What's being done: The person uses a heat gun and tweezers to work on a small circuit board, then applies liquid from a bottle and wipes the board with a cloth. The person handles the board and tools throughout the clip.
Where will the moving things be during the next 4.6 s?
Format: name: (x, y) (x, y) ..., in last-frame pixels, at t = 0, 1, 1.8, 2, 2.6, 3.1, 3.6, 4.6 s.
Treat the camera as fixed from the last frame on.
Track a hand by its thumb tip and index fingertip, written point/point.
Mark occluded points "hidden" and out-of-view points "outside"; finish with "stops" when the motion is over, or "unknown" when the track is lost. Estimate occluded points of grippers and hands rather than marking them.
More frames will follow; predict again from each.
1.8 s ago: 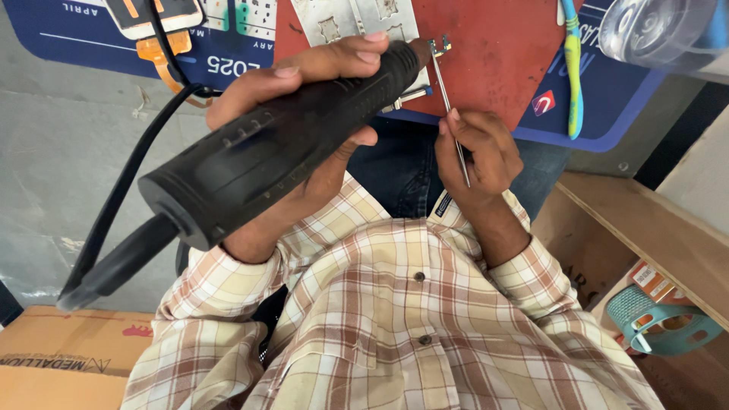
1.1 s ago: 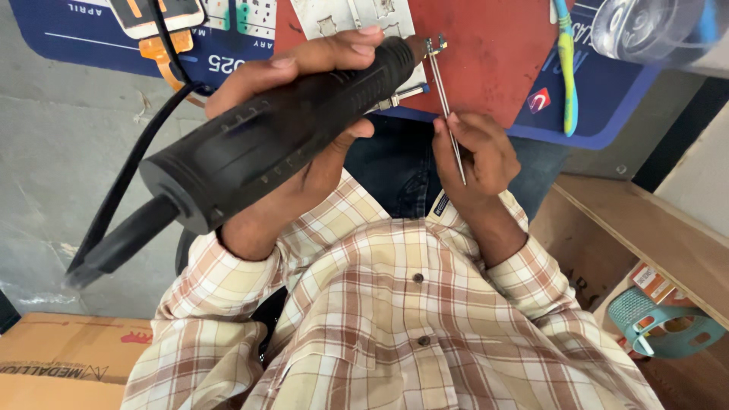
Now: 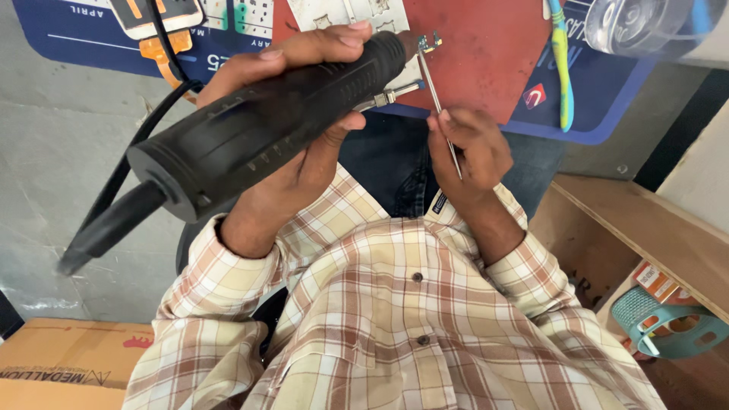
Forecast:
black heat gun: (269, 121) (267, 109) (264, 110) (261, 111) (267, 86) (263, 60) (284, 49) (231, 29)
metal tweezers: (440, 114) (442, 110) (441, 110) (444, 106) (444, 103) (465, 90) outside hidden
left hand: (363, 118)/(286, 51) (360, 112)/(273, 46) (364, 112)/(278, 58) (361, 112)/(273, 59) (357, 96)/(270, 38) (350, 78)/(289, 14) (361, 78)/(309, 4) (323, 54)/outside
right hand: (434, 116)/(445, 119) (437, 112)/(447, 116) (433, 112)/(445, 114) (436, 108)/(446, 113) (434, 106)/(443, 110) (458, 110)/(470, 104) (423, 386)/(422, 360) outside

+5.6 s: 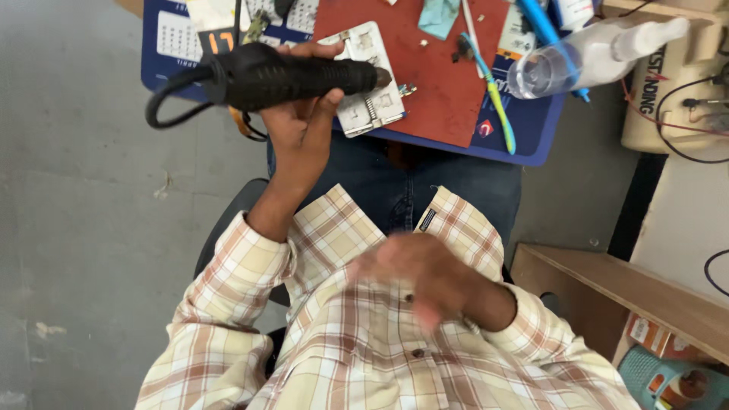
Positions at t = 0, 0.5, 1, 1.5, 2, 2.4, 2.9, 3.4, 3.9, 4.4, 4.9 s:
black heat gun: (292, 77) (295, 88) (303, 100) (305, 103) (303, 102) (311, 103) (315, 103) (311, 103) stops
left hand: (342, 93)/(302, 50) (350, 101)/(303, 65) (358, 111)/(310, 73) (360, 115)/(315, 71) (359, 113)/(314, 70) (369, 114)/(325, 72) (371, 115)/(326, 73) (366, 115)/(321, 74) stops
right hand: (425, 320)/(382, 231) (426, 145)/(426, 130) (418, 146)/(422, 131) (415, 150)/(419, 135) (416, 153)/(421, 139) (425, 150)/(429, 134) (421, 152)/(424, 137) (421, 153)/(424, 138) (422, 153)/(425, 138) stops

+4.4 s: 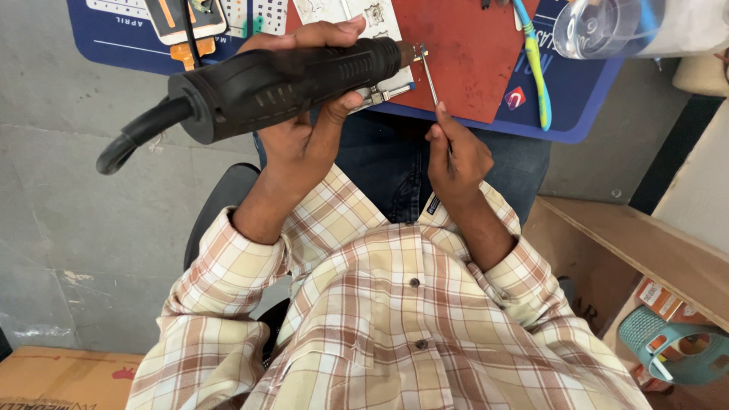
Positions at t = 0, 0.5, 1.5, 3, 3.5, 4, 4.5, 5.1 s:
black heat gun: (288, 83) (284, 84) (274, 111) hidden (165, 204) (194, 206) (201, 208) (232, 192)
metal tweezers: (436, 105) (439, 104) (471, 113) (473, 114) (452, 129) (465, 125) stops
left hand: (365, 93)/(299, 40) (362, 94)/(294, 42) (359, 112)/(280, 62) (130, 212)/(104, 212) (152, 218)/(112, 230) (166, 218)/(124, 223) (187, 210)/(144, 204) (266, 200)/(229, 167)
right hand: (438, 122)/(441, 105) (442, 123)/(445, 106) (464, 114)/(468, 97) (469, 116)/(473, 105) (453, 131)/(453, 118) (467, 128)/(467, 114) (463, 132)/(468, 117) (458, 134)/(467, 119)

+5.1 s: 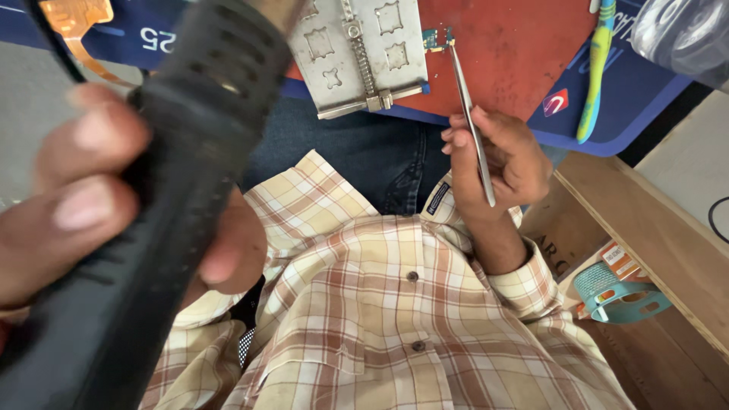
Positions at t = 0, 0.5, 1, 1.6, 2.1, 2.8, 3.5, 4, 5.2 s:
black heat gun: (142, 239) (234, 249) (277, 212) (270, 208) (222, 230) (211, 227) (203, 220) (200, 222) (211, 218)
metal tweezers: (472, 123) (475, 125) (478, 125) (477, 122) (475, 123) (491, 121) (479, 125) (476, 120) (473, 119)
left hand: (199, 246)/(136, 196) (245, 189)/(305, 157) (387, 186)/(308, 147) (360, 199)/(288, 145) (290, 210)/(243, 158) (183, 133)/(316, 130) (177, 112)/(303, 102) (185, 143)/(260, 129) (178, 143)/(256, 121)
right hand: (462, 127)/(477, 110) (464, 129)/(480, 109) (467, 127)/(483, 107) (466, 128)/(483, 108) (462, 128)/(477, 114) (493, 123)/(499, 105) (472, 120)/(484, 108) (470, 121)/(480, 111) (467, 120)/(478, 111)

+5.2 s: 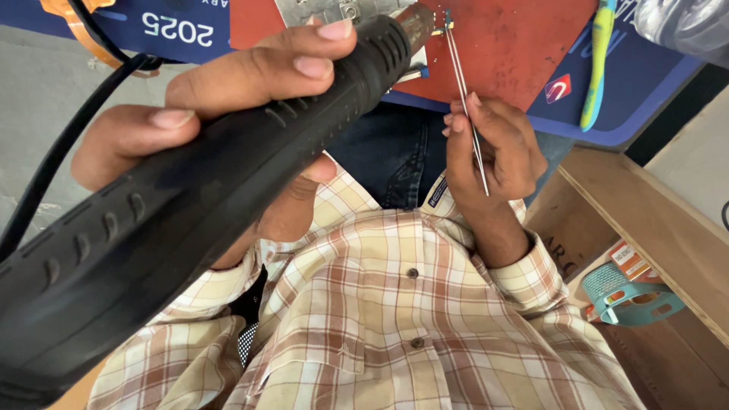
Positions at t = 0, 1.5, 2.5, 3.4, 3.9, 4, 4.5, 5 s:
black heat gun: (205, 196) (198, 200) (191, 204) (214, 184) (221, 183) (222, 183) (233, 177) (244, 167)
metal tweezers: (467, 109) (468, 105) (467, 105) (453, 103) (459, 101) (450, 102) (460, 96) (460, 96)
left hand: (172, 121)/(249, 104) (169, 96)/(284, 96) (201, 190)/(197, 148) (345, 160)/(225, 108) (353, 148)/(212, 110) (356, 151)/(219, 112) (361, 150)/(230, 107) (366, 138)/(236, 88)
right hand: (461, 111)/(471, 101) (460, 106)/(469, 95) (460, 106)/(470, 96) (452, 96)/(457, 89) (453, 96)/(458, 88) (448, 98)/(452, 91) (454, 94)/(461, 87) (457, 94)/(463, 87)

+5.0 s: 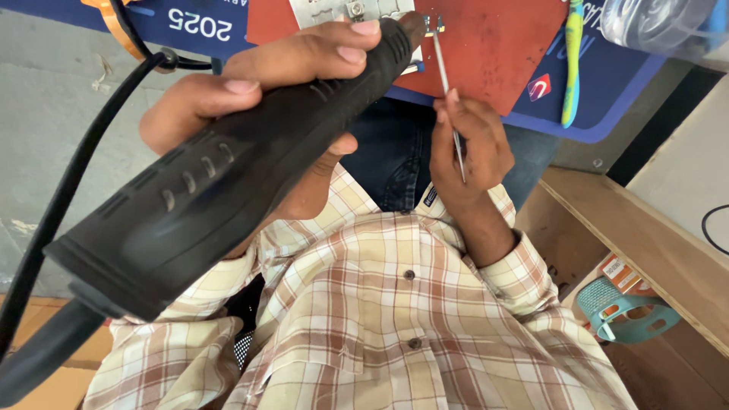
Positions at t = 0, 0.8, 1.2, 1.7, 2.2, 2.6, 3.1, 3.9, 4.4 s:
black heat gun: (248, 162) (246, 157) (242, 158) (313, 153) (47, 86) hidden hidden hidden hidden
metal tweezers: (449, 105) (457, 95) (455, 93) (484, 100) (309, 287) hidden hidden outside outside
small blue-green circuit board: (434, 24) (447, 15) (446, 12) (420, 166) stops
left hand: (360, 137)/(244, 85) (352, 134)/(244, 87) (350, 128)/(233, 85) (326, 152)/(284, 154) (131, 114)/(100, 199) (184, 30)/outside outside outside outside
right hand: (446, 103)/(451, 96) (452, 97)/(460, 86) (449, 96)/(458, 85) (469, 101)/(477, 70) (223, 331)/(214, 255) unknown

